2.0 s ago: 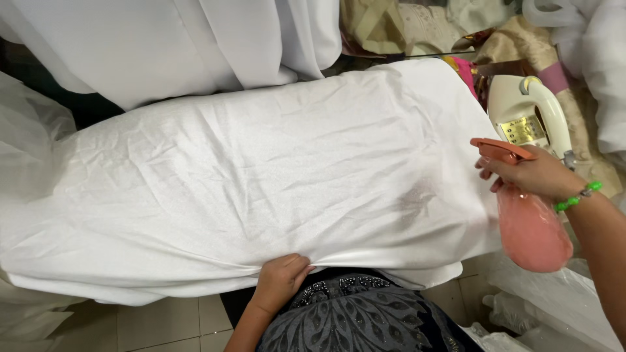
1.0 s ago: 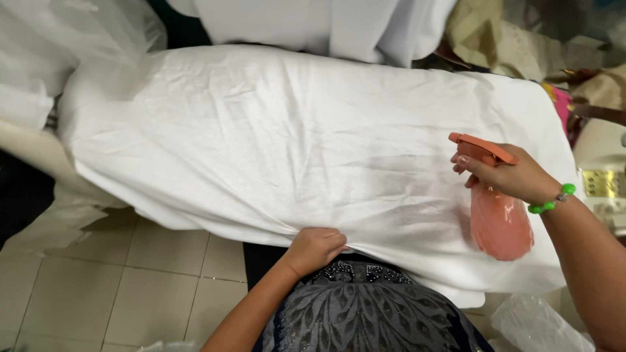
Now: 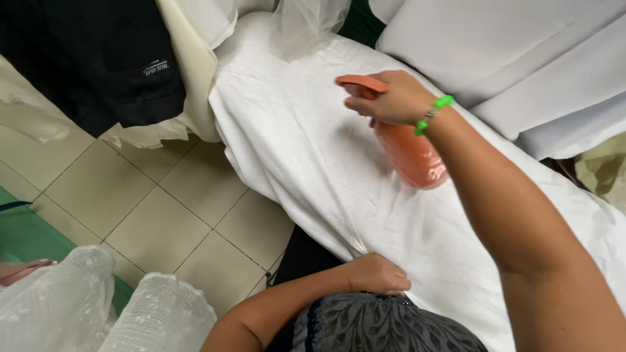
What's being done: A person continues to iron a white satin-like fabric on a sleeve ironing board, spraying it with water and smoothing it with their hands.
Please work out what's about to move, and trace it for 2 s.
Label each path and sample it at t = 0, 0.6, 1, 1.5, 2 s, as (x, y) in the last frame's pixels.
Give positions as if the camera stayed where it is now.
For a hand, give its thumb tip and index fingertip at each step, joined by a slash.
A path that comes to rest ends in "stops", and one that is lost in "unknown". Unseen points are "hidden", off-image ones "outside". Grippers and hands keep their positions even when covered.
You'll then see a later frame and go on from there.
pink spray bottle: (407, 143) (418, 115) (496, 202) (541, 321) outside
right hand: (346, 103)/(368, 107) (376, 60)/(386, 72) (441, 153)/(441, 150) (510, 255)/(501, 230) (527, 340)/(517, 311)

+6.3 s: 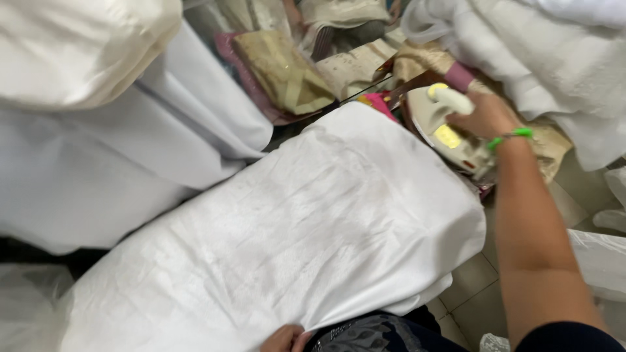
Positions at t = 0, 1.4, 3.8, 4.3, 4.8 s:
cream electric iron: (448, 127) (417, 191) (348, 125) (391, 237) (313, 150)
right hand: (446, 119)/(465, 96) (425, 182)/(441, 179) (356, 118)/(357, 108) (415, 237)/(399, 224) (317, 141)/(311, 136)

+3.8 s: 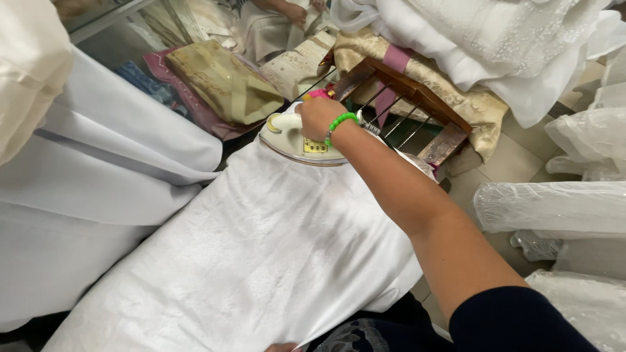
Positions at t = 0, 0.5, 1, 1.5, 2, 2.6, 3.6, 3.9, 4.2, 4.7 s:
cream electric iron: (298, 140) (360, 245) (267, 172) (347, 223) (344, 183) (357, 228) (312, 276) (285, 258) (247, 198) (303, 290)
right hand: (304, 131)/(303, 121) (382, 240)/(365, 230) (269, 163)/(262, 158) (360, 221)/(351, 208) (356, 176)/(354, 173) (381, 223)/(353, 207) (336, 275)/(313, 248) (304, 247)/(289, 236) (249, 187)/(249, 179) (327, 290)/(302, 273)

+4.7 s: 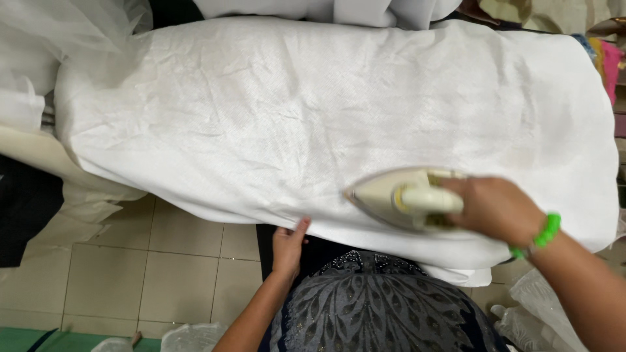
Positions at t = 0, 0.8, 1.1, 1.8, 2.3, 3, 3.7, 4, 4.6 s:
cream electric iron: (413, 200) (460, 222) (556, 135) (570, 122) (504, 184) (474, 126) (467, 150) (450, 212) (456, 143)
left hand: (307, 219)/(305, 220) (310, 218)/(309, 215) (312, 216)/(310, 212) (311, 218)/(309, 220) (314, 217)/(313, 214) (313, 215)/(311, 211) (307, 211)/(305, 208) (307, 212)/(304, 207) (302, 209)/(299, 202)
right hand: (439, 221)/(424, 187) (497, 244)/(483, 216) (585, 135)/(598, 128) (604, 122)/(612, 114) (532, 189)/(529, 186) (500, 127)/(496, 113) (491, 157)/(483, 142) (471, 223)/(458, 210) (465, 146)/(462, 137)

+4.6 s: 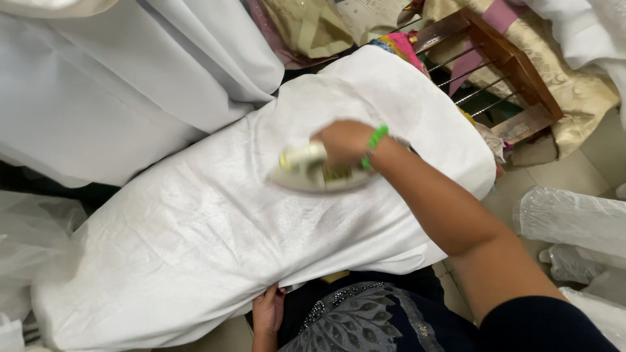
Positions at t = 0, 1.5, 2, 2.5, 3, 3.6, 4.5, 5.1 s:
cream electric iron: (319, 168) (226, 183) (253, 256) (221, 189) (347, 158) (221, 248) (232, 242) (297, 173)
left hand: (277, 280)/(273, 275) (297, 272)/(295, 266) (298, 270)/(298, 267) (292, 271)/(293, 269) (273, 301)/(278, 316) (198, 257)/(190, 247) (224, 232)/(178, 209) (300, 162)/(277, 162)
right hand: (323, 167)/(322, 161) (220, 173)/(223, 160) (271, 247)/(265, 239) (215, 180)/(217, 170) (349, 148)/(359, 144) (205, 253)/(221, 224) (408, 161)/(417, 138) (433, 124)/(454, 99)

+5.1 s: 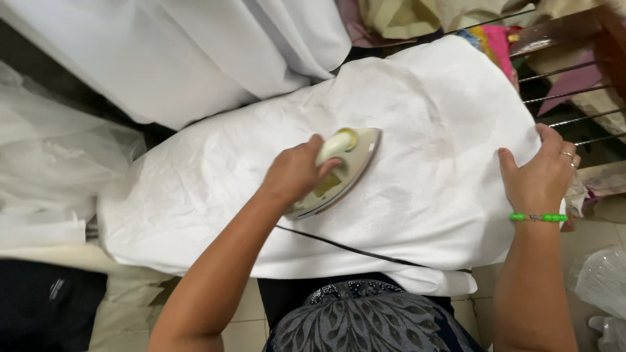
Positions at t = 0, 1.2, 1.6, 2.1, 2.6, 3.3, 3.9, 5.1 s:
cream electric iron: (335, 170) (419, 107) (461, 164) (461, 159) (426, 81) (390, 190) (375, 150) (429, 176)
left hand: (340, 160)/(317, 153) (437, 78)/(412, 76) (474, 149)/(453, 135) (477, 151)/(457, 140) (443, 51)/(420, 50) (406, 192)/(383, 185) (386, 135)/(368, 127) (447, 173)/(428, 157)
right hand: (504, 152)/(543, 129) (557, 170)/(550, 170) (549, 174)/(548, 172) (548, 173)/(546, 172) (549, 179)/(546, 180) (550, 174)/(547, 175) (550, 171)/(548, 173) (553, 184)/(554, 182)

